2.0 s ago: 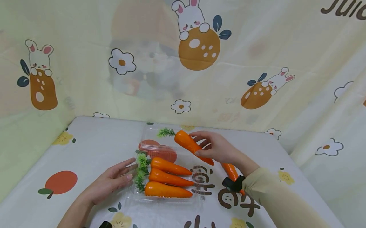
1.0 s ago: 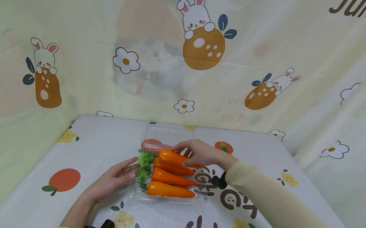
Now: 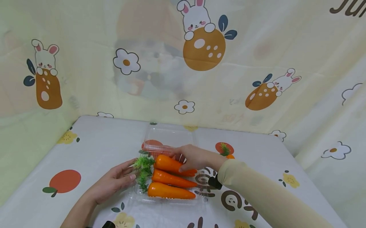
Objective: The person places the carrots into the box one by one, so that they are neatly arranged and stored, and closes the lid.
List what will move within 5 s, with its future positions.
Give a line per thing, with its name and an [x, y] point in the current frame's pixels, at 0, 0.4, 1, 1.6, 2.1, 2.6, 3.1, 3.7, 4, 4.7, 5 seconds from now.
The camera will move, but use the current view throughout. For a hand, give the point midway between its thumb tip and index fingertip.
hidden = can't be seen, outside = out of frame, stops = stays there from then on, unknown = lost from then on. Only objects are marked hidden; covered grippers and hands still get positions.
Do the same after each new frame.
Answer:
orange toy carrot with green leaves: [230, 157] [230, 157] [230, 157] [230, 157] [230, 157] [230, 157] [230, 157] [239, 176] [239, 175] [241, 169] [243, 163]
right hand: [180, 163] [181, 163] [193, 156] [219, 147] [241, 149] [243, 161] [241, 166] [237, 166] [238, 166] [241, 161] [242, 155]

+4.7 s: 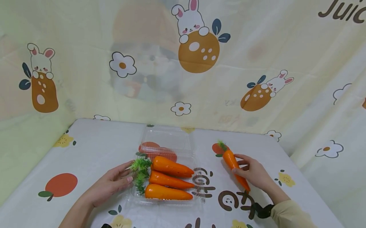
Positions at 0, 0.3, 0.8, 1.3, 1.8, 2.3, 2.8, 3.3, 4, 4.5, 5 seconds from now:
orange toy carrot with green leaves: [234, 167] [236, 162] [227, 153] [207, 152] [185, 162] [171, 176] [168, 181] [169, 182] stops
right hand: [237, 162] [238, 155] [229, 147] [211, 148] [190, 158] [176, 172] [172, 179] [175, 178] [186, 167] [203, 151] [207, 146]

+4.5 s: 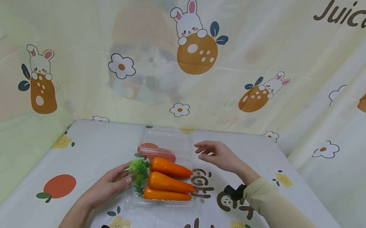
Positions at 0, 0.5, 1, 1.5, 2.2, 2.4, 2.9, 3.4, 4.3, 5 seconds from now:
clear plastic box with hinged lid: [165, 168] [165, 168] [165, 168] [166, 169] [166, 167] [166, 164] [166, 164] [167, 173] [167, 174] [167, 177]
right hand: [202, 151] [206, 146] [201, 146] [198, 146] [199, 145] [200, 144] [201, 147] [204, 157] [203, 157] [205, 160]

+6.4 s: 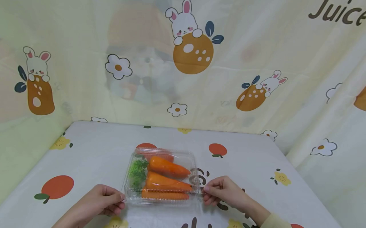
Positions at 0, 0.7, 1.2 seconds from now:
right hand: [208, 189] [202, 202] [201, 203]

